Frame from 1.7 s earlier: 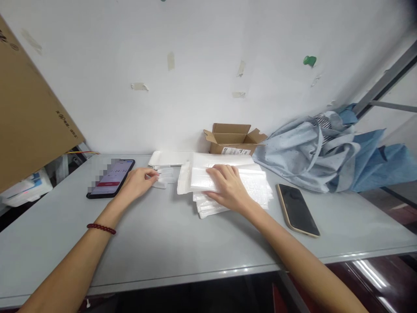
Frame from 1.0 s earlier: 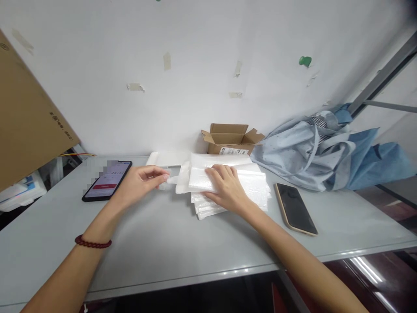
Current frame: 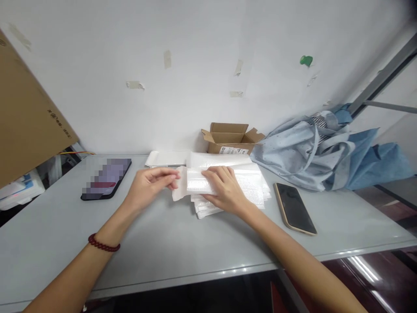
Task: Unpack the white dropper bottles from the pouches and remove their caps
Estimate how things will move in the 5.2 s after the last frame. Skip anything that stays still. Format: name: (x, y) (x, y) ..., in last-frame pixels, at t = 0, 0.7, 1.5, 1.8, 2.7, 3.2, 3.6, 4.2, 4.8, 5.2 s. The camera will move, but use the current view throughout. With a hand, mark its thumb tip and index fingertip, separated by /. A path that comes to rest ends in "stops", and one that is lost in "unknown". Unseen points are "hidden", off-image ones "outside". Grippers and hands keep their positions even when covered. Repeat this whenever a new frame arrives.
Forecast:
white bubble pouch: (219, 181) (211, 190) (227, 178) (227, 176) (226, 166) (227, 157) stops
white bubble pouch: (167, 158) (167, 158) (167, 158) (167, 158) (167, 158) (167, 158) (167, 158) (171, 156) (158, 152) (141, 145)
left hand: (177, 177)/(179, 175) (192, 187)/(192, 185) (190, 184)/(192, 184) (190, 189)/(202, 182) (187, 176)/(185, 164) (177, 171)/(182, 165) (141, 171)/(149, 164) (146, 169)/(151, 160) (142, 160)/(138, 158) (125, 155)/(120, 156)
right hand: (202, 193)/(202, 174) (202, 199)/(192, 182) (208, 186)/(198, 183) (209, 186)/(200, 184) (212, 177)/(213, 174) (216, 173)/(214, 171) (216, 174)/(216, 170) (215, 176)/(213, 173) stops

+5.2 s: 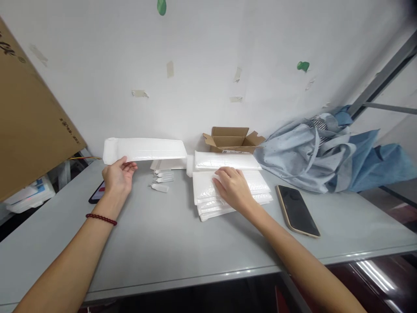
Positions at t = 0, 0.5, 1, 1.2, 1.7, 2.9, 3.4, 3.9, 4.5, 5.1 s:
white bubble pouch: (146, 150) (172, 152) (213, 183) (216, 183) (220, 184) (223, 184) (224, 188) (222, 185) stops
small white dropper bottle: (160, 188) (160, 188) (160, 188) (160, 188) hidden (168, 177) hidden hidden hidden hidden
small white dropper bottle: (165, 179) (165, 179) (165, 179) (165, 179) hidden hidden hidden (165, 179) (175, 178) hidden
left hand: (129, 159)/(125, 160) (147, 163)/(144, 162) (194, 196)/(189, 202) (193, 192)/(193, 198) (189, 181)/(189, 186) (157, 179)/(157, 180) (190, 187)/(193, 188) (156, 184)/(156, 183) (168, 180)/(168, 183) (174, 182)/(174, 185)
right hand: (216, 178)/(214, 176) (212, 183)/(207, 178) (198, 208)/(204, 169) (201, 201)/(203, 171) (203, 198)/(198, 180) (206, 192)/(205, 176) (202, 198)/(199, 182) stops

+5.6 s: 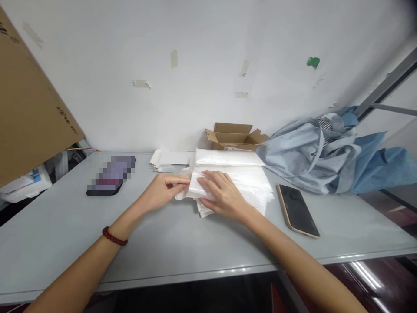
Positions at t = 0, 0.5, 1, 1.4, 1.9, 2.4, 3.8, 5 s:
white bubble pouch: (223, 187) (225, 183) (229, 182) (233, 183) (230, 165) (229, 173) (228, 176) hidden
white bubble pouch: (172, 157) (172, 157) (172, 157) (172, 157) (172, 157) (173, 157) (205, 153) (220, 179)
left hand: (187, 186)/(194, 186) (192, 185)/(189, 193) (187, 174)/(192, 178) (190, 183)/(200, 179) (191, 171)/(191, 175) (167, 165)/(169, 162) (170, 163)/(161, 161) (189, 175)/(185, 182)
right hand: (202, 199)/(199, 182) (208, 189)/(199, 179) (211, 188)/(199, 186) (209, 191)/(205, 194) (209, 185)/(202, 173) (202, 188)/(204, 174) (205, 190)/(202, 178) (206, 195)/(204, 169)

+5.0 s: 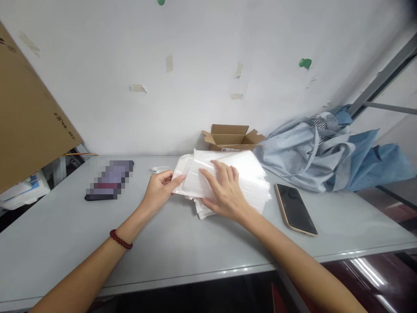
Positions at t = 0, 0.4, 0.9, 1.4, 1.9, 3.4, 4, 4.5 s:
white bubble pouch: (217, 180) (217, 179) (219, 178) (219, 179) (220, 187) (218, 189) (216, 186) (217, 179)
small white dropper bottle: (163, 171) (165, 172) (163, 173) (167, 161) hidden hidden hidden hidden
left hand: (187, 177)/(183, 184) (159, 165)/(161, 171) (157, 175)/(156, 170) (159, 168)/(154, 163) (181, 184)/(185, 186) (183, 183)/(192, 185) (180, 177)/(179, 181) (177, 171)/(177, 182)
right hand: (204, 197)/(202, 170) (209, 186)/(207, 172) (207, 185)/(209, 168) (206, 187)/(209, 169) (201, 197)/(200, 178) (202, 197)/(201, 178) (205, 194)/(200, 178) (211, 189)/(197, 181)

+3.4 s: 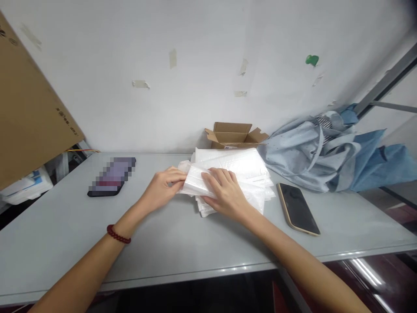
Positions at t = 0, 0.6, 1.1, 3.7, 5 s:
white bubble pouch: (221, 187) (219, 185) (220, 177) (228, 168) hidden
left hand: (185, 181)/(194, 183) (183, 174)/(182, 178) (180, 168)/(180, 180) unknown
right hand: (204, 195)/(204, 176) (207, 192)/(203, 176) (214, 187)/(200, 179) (219, 175)/(210, 167) (268, 149)/(261, 163)

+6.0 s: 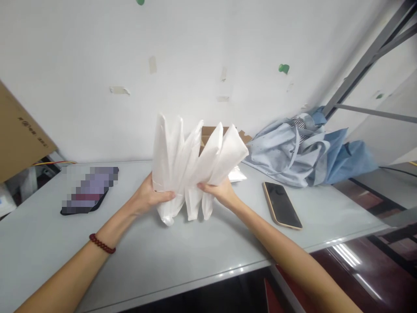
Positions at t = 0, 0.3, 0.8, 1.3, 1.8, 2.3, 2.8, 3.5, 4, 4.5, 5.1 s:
bunch of white bubble pouches: (192, 169) (194, 171) (190, 165) (178, 153) (188, 159) (182, 154) (191, 157) (190, 164) (184, 160) (182, 147) (169, 146)
left hand: (180, 193)/(177, 173) (184, 213)/(183, 170) (191, 195)/(179, 167) (177, 186)/(174, 170) (187, 192)/(178, 166) (174, 180)/(168, 164) (188, 190)/(177, 161) (187, 187)/(179, 158) (181, 184)/(181, 168) (171, 179)/(169, 161) (162, 169)/(157, 161)
right hand: (197, 186)/(198, 169) (188, 213)/(185, 179) (187, 193)/(184, 184) (193, 189)/(195, 175) (189, 197)/(193, 171) (195, 184)/(195, 164) (189, 191)/(197, 160) (183, 212)/(197, 158) (184, 206)/(195, 160) (189, 193)/(196, 160) (198, 187)/(200, 164)

